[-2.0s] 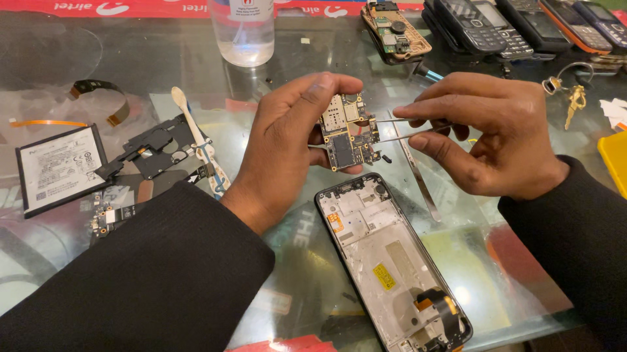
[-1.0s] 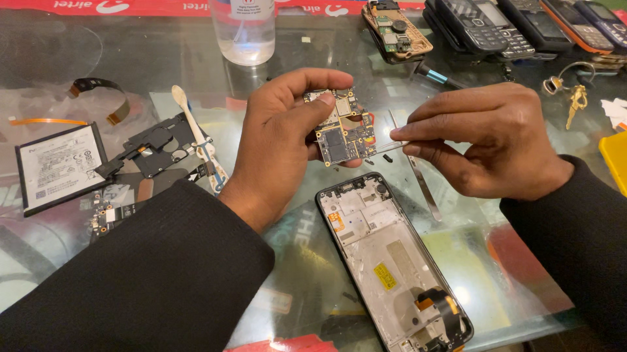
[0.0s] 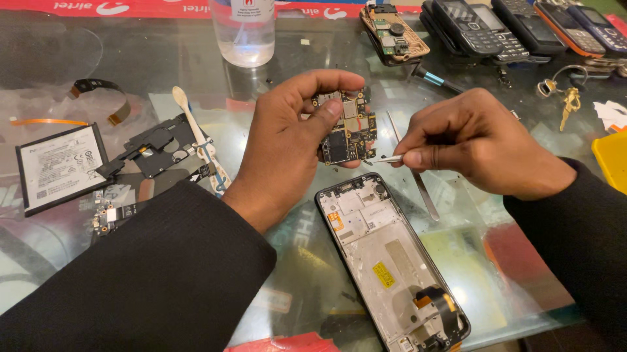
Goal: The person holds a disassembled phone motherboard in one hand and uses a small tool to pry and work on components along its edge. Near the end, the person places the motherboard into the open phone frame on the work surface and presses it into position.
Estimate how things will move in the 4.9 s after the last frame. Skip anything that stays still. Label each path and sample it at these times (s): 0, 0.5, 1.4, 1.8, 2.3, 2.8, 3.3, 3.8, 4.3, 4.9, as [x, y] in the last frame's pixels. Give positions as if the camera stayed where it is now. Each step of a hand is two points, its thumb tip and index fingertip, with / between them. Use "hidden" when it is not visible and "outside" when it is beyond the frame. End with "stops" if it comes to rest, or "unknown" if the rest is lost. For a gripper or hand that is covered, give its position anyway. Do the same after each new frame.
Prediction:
metal tweezers: [411, 155] [411, 141] [407, 143] [405, 139] [405, 150] [409, 141] [409, 138] [407, 143] [408, 143] [412, 152]
left hand: [342, 100]/[365, 85] [331, 94]/[352, 80] [330, 95]/[352, 81] [325, 93]/[345, 84] [325, 96]/[345, 84] [326, 93]/[347, 80] [328, 92]/[346, 79] [333, 96]/[350, 82] [333, 96]/[351, 80] [341, 101]/[359, 86]
right hand: [407, 162]/[398, 163] [409, 153]/[399, 137] [409, 149]/[398, 137] [422, 146]/[401, 132] [418, 155]/[399, 143] [416, 144]/[403, 131] [414, 138]/[403, 124] [417, 146]/[398, 134] [413, 149]/[400, 138] [405, 159]/[396, 155]

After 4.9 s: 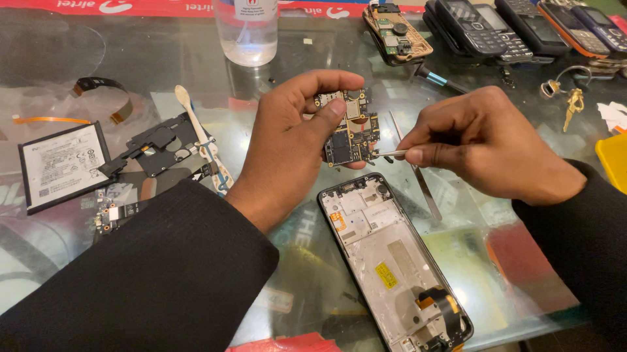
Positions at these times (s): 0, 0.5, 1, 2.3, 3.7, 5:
phone motherboard: [347, 127] [347, 124] [344, 123] [343, 123] [360, 145] [359, 141]
metal tweezers: [414, 153] [417, 157] [421, 141] [407, 155] [424, 123] [421, 116]
left hand: [343, 101]/[362, 85] [342, 98]/[363, 83] [337, 95]/[360, 79] [338, 94]/[358, 77] [362, 179]/[381, 105] [359, 156]/[377, 101]
right hand: [407, 159]/[398, 155] [416, 161]/[403, 163] [421, 147]/[407, 147] [411, 174]/[391, 148] [394, 155]/[393, 129] [407, 123]/[406, 103]

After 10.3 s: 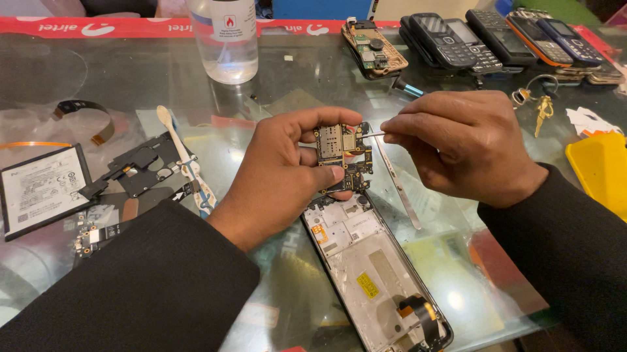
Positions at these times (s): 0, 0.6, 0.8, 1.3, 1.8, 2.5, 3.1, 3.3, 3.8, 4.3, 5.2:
metal tweezers: [401, 131] [402, 129] [402, 130] [401, 129] [400, 129] [403, 134] [407, 129] [402, 132] [402, 131] [402, 131] [416, 119]
right hand: [396, 136]/[392, 129] [393, 134]/[393, 120] [391, 134]/[391, 122] [393, 135]/[390, 123] [399, 132]/[389, 125] [406, 143]/[392, 132] [398, 137]/[399, 121] [393, 140]/[389, 123] [396, 137]/[391, 125] [401, 136]/[390, 127] [410, 124]/[401, 115]

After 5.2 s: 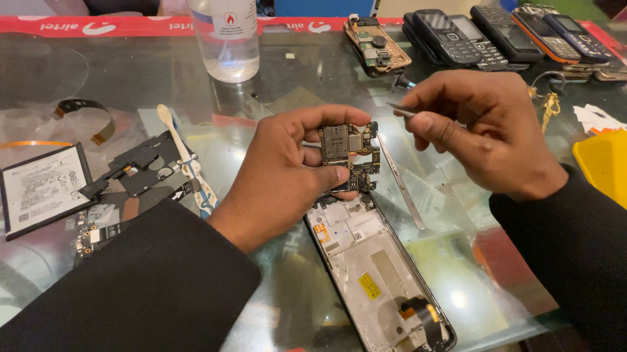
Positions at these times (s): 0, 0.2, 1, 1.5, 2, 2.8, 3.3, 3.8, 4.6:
metal tweezers: [419, 117] [413, 129] [403, 133] [404, 129] [405, 129] [406, 133] [405, 134] [406, 136] [405, 144]
left hand: [348, 174]/[370, 119] [346, 171]/[367, 119] [348, 167]/[363, 112] [349, 172]/[365, 120] [349, 171]/[365, 119] [347, 173]/[365, 122] [348, 174]/[366, 123] [349, 177]/[365, 124] [347, 187]/[366, 131]
right hand: [413, 122]/[404, 113] [399, 137]/[397, 120] [390, 139]/[388, 121] [388, 136]/[388, 120] [394, 134]/[391, 122] [393, 136]/[392, 125] [391, 138]/[393, 124] [389, 140]/[395, 130] [392, 145]/[396, 140]

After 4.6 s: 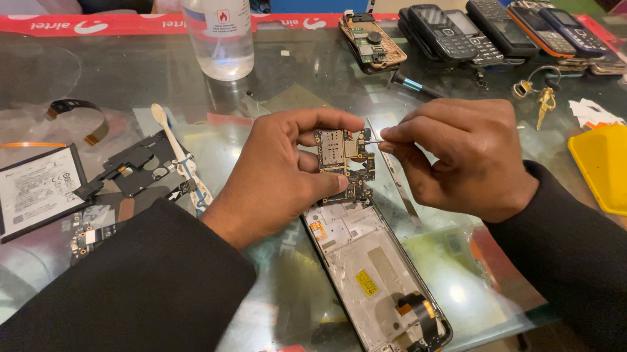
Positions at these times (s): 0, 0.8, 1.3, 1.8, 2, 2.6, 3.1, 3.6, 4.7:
phone motherboard: [346, 166] [348, 196] [350, 195] [351, 193] [349, 189] [347, 187] [349, 187] [348, 188] [347, 178]
metal tweezers: [401, 140] [397, 161] [398, 155] [404, 155] [402, 160] [400, 155] [399, 153] [400, 153] [408, 152]
left hand: [344, 184]/[363, 128] [346, 218]/[363, 159] [350, 216]/[365, 156] [350, 215]/[369, 154] [349, 211]/[367, 150] [346, 207]/[364, 153] [349, 209]/[365, 152] [350, 207]/[365, 152] [352, 194]/[367, 137]
right hand: [388, 141]/[392, 136] [392, 167]/[392, 160] [389, 162]/[386, 151] [397, 168]/[392, 150] [398, 176]/[392, 154] [391, 161]/[391, 149] [389, 160]/[391, 146] [387, 162]/[392, 148] [394, 159]/[390, 159]

